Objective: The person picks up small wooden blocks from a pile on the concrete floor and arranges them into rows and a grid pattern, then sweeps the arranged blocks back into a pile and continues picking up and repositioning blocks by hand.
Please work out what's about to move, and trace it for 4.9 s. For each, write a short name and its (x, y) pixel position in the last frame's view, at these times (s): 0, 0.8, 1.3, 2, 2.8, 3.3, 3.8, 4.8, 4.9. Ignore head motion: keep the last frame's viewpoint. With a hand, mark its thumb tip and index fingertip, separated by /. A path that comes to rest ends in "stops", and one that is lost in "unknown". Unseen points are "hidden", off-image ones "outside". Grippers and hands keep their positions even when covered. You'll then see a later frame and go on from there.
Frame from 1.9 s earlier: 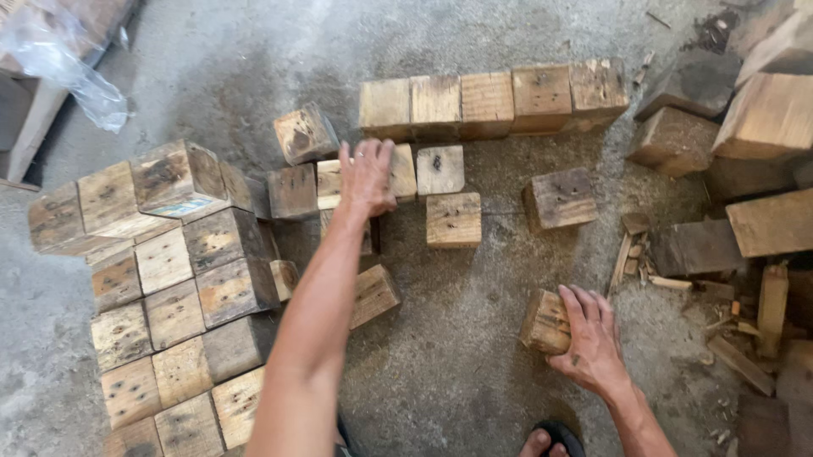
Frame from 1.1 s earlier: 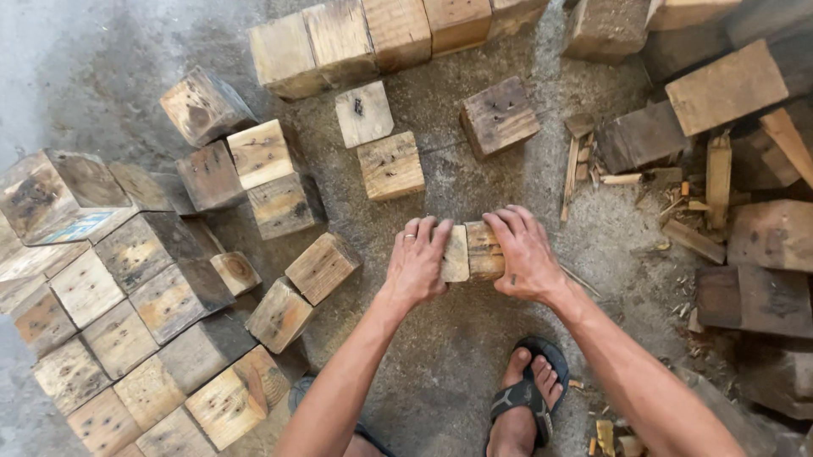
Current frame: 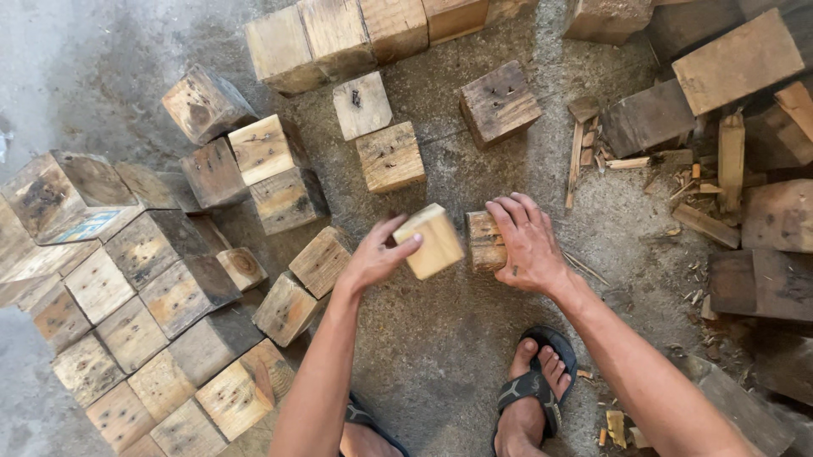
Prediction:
orange-brown cracked wooden block: (492, 240) (485, 240) (486, 242) (480, 246) (486, 249) (473, 243) (475, 241) (490, 192) (490, 192)
tan wooden block with nail holes: (390, 157) (390, 157) (390, 157) (390, 157) (390, 157) (390, 157) (390, 157) (443, 180) (445, 179)
left hand: (418, 236)/(402, 214) (435, 245)/(413, 236) (427, 254)/(412, 214) (436, 285)/(404, 207) (407, 278)/(381, 215) (423, 283)/(400, 220) (407, 190)/(375, 123) (424, 215)/(443, 149) (426, 214)/(442, 140)
right hand: (503, 267)/(491, 203) (496, 271)/(484, 208) (496, 270)/(486, 207) (491, 272)/(480, 210) (501, 281)/(487, 212) (487, 269)/(473, 206) (485, 269)/(471, 204) (501, 218)/(497, 155) (500, 219)/(495, 155)

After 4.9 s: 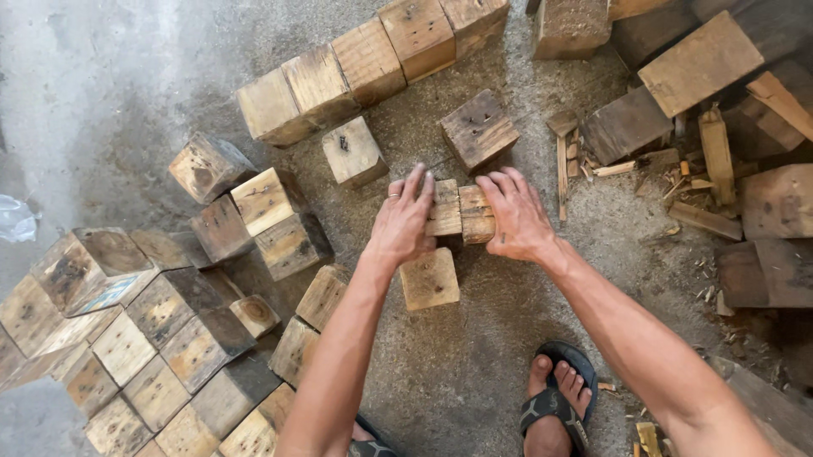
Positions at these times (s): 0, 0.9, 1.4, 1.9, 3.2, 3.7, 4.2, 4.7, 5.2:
orange-brown cracked wooden block: (483, 213) (482, 209) (481, 210) (487, 214) (546, 256) (545, 256) (544, 255) (550, 260) (550, 260)
pale yellow wooden block: (429, 279) (429, 279) (429, 279) (429, 279) (429, 279) (429, 279) (429, 279) (429, 279) (446, 252)
tan wooden block with nail holes: (436, 208) (437, 208) (365, 220) (360, 220) (360, 220) (360, 220) (360, 220) (360, 220) (380, 241)
whitish wooden block with black mark: (354, 152) (354, 152) (354, 152) (386, 148) (476, 210) (418, 180) (430, 138) (424, 139) (424, 139)
left hand: (423, 243)/(429, 171) (427, 239)/(435, 178) (376, 232)/(347, 183) (398, 173)/(338, 109) (457, 230)/(463, 182) (413, 212)/(405, 155) (423, 169)/(418, 104) (371, 219)/(356, 152) (383, 275)/(380, 211)
right hand: (496, 238)/(483, 178) (495, 235)/(482, 175) (496, 234)/(483, 174) (495, 241)/(490, 180) (554, 286)/(555, 221) (555, 286)/(555, 221) (557, 289)/(555, 224) (538, 305)/(553, 218) (453, 268)/(445, 220)

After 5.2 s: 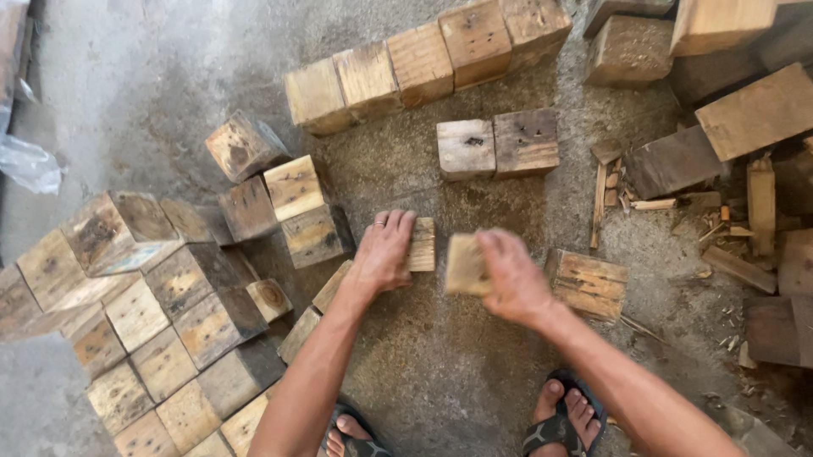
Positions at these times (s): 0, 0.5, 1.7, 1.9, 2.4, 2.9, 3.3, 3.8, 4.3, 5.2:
pale yellow wooden block: (473, 264) (474, 255) (481, 249) (475, 238) (475, 238) (473, 237) (420, 159) (416, 146) (423, 144) (78, 339)
tan wooden block with nail holes: (410, 244) (431, 261) (431, 256) (431, 247) (430, 251) (425, 252) (369, 172) (369, 161) (367, 165) (35, 372)
whitish wooden block with black mark: (466, 149) (466, 149) (533, 217) (522, 223) (524, 224) (529, 222) (477, 146) (468, 131) (483, 127) (138, 304)
left hand: (403, 277)/(410, 213) (422, 291)/(427, 231) (462, 288)/(445, 224) (463, 279)/(437, 218) (459, 291)/(430, 209) (437, 288)/(425, 221) (382, 212)/(369, 142) (389, 203)/(372, 129) (410, 184)/(380, 121) (93, 387)/(43, 320)
right hand: (476, 281)/(476, 232) (499, 276)/(479, 219) (558, 243)/(529, 186) (543, 240)/(513, 195) (535, 259)/(508, 189) (543, 255)/(538, 187) (493, 179)/(494, 110) (481, 170)/(484, 96) (486, 162)/(500, 97) (178, 324)/(152, 251)

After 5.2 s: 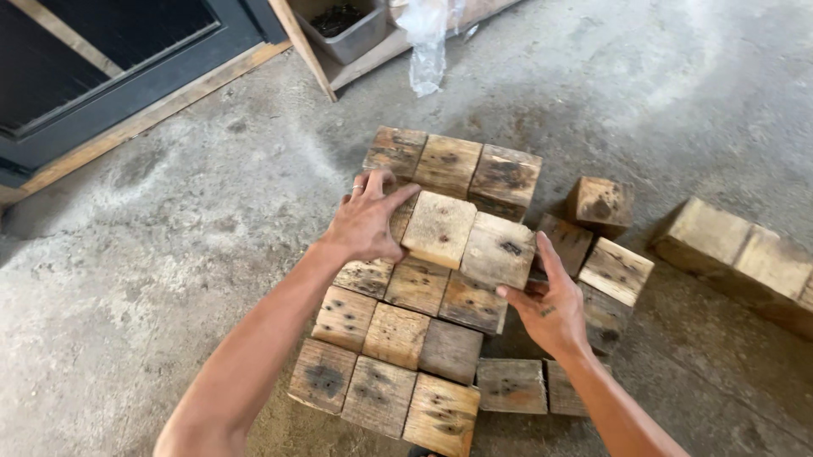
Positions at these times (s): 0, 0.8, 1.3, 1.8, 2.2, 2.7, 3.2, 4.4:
left hand: (394, 259)/(416, 189) (504, 396)/(516, 362) outside outside outside outside outside outside/(691, 452)
right hand: (502, 290)/(543, 230) outside/(604, 451) outside outside outside outside outside outside

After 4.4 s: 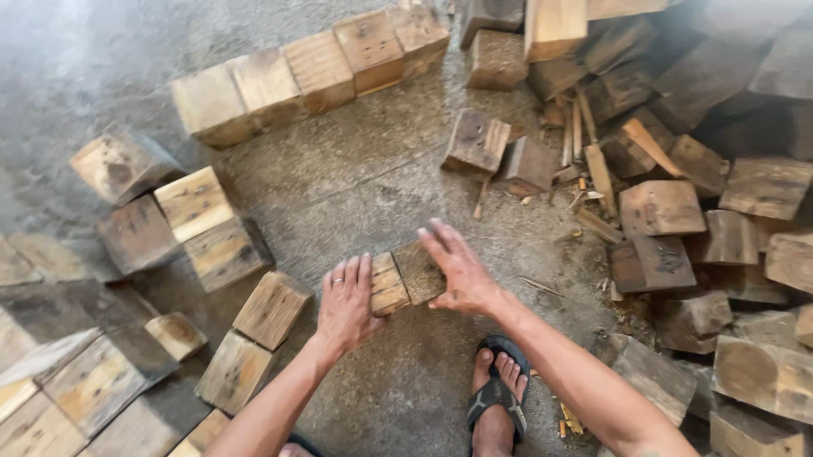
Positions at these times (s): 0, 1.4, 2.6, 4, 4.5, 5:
orange-brown cracked wooden block: (381, 284) (380, 285) (380, 281) (334, 167) (327, 168) (327, 168)
grey-brown stained wooden block: (476, 141) (453, 177) (448, 197) (429, 133) (435, 129) (435, 129)
brown rough-ended wooden block: (422, 270) (399, 214) (399, 214) (380, 147) stops
left hand: (384, 317)/(366, 253) (383, 322)/(365, 253) (375, 320)/(377, 245) (345, 208)/(327, 130) (422, 354)/(428, 302) (444, 359)/(445, 318)
right hand: (428, 308)/(426, 232) (452, 225)/(473, 151) (457, 230)/(450, 170) (442, 162)/(432, 109) (506, 197)/(549, 144) (503, 166)/(545, 121)

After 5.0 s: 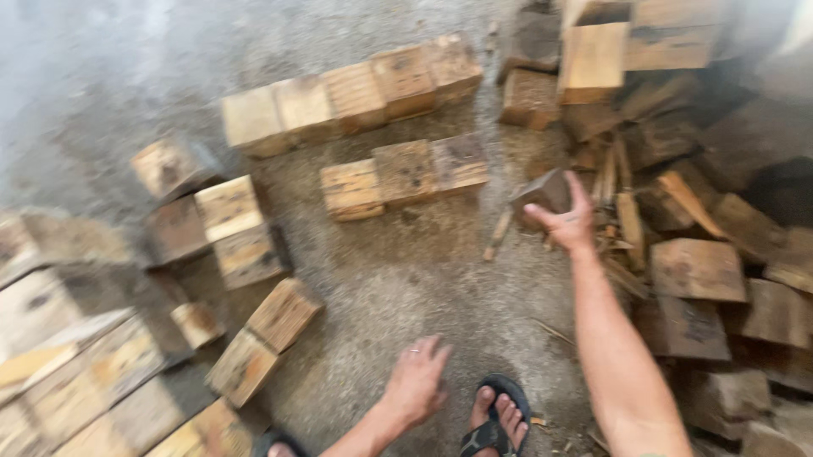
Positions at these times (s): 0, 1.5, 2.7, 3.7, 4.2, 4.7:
dark grey wooden block: (542, 196) (599, 303) (610, 336) stops
light orange wooden block: (592, 61) (592, 61) (598, 78) (543, 161) (448, 214) (432, 222)
left hand: (440, 389)/(447, 348) (425, 366)/(391, 304) (398, 310)/(392, 284) (435, 380)/(399, 304) stops
right hand: (524, 203)/(574, 163) (573, 334)/(592, 281) (581, 114)/(633, 80) (530, 200)/(575, 136) (416, 235)/(482, 206) (399, 243)/(467, 211)

